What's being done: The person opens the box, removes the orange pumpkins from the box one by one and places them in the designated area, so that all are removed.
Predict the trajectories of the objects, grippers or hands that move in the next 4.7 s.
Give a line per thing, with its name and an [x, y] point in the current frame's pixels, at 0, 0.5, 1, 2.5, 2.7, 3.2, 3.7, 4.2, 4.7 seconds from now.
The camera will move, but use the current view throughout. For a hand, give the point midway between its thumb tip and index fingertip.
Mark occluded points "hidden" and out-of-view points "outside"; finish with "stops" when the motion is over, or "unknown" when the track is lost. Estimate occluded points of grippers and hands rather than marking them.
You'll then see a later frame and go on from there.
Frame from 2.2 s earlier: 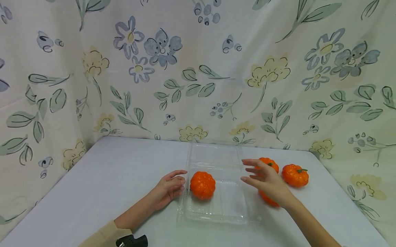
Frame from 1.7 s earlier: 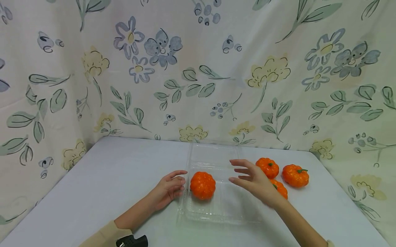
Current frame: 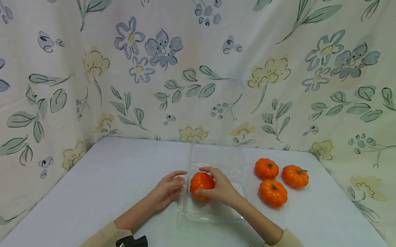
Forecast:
orange toy pumpkin: [202, 186] [202, 184] [204, 184] [215, 185] [217, 186] [221, 186] [223, 186] [224, 186] [229, 184]
right hand: [197, 182] [196, 184] [198, 184] [211, 182] [213, 183] [216, 181] [219, 182] [220, 182] [226, 180]

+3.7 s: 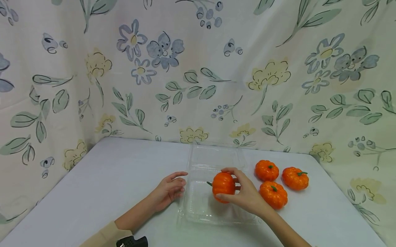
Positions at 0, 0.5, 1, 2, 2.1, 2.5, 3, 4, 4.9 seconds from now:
orange toy pumpkin: [223, 187] [225, 187] [230, 185] [240, 181] [241, 181] [246, 179] [251, 177] [259, 177] [277, 184]
right hand: [220, 183] [221, 183] [226, 181] [237, 179] [238, 179] [243, 179] [247, 177] [256, 172] [274, 179]

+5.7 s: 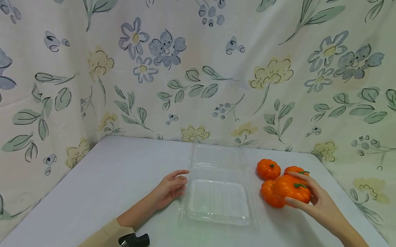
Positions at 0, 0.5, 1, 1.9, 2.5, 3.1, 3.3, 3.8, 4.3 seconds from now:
orange toy pumpkin: [292, 191] [301, 194] [307, 195] [308, 198] [308, 201] stops
right hand: [290, 185] [301, 188] [306, 190] [310, 192] [310, 195] [309, 197] [309, 198] [309, 197] [313, 194]

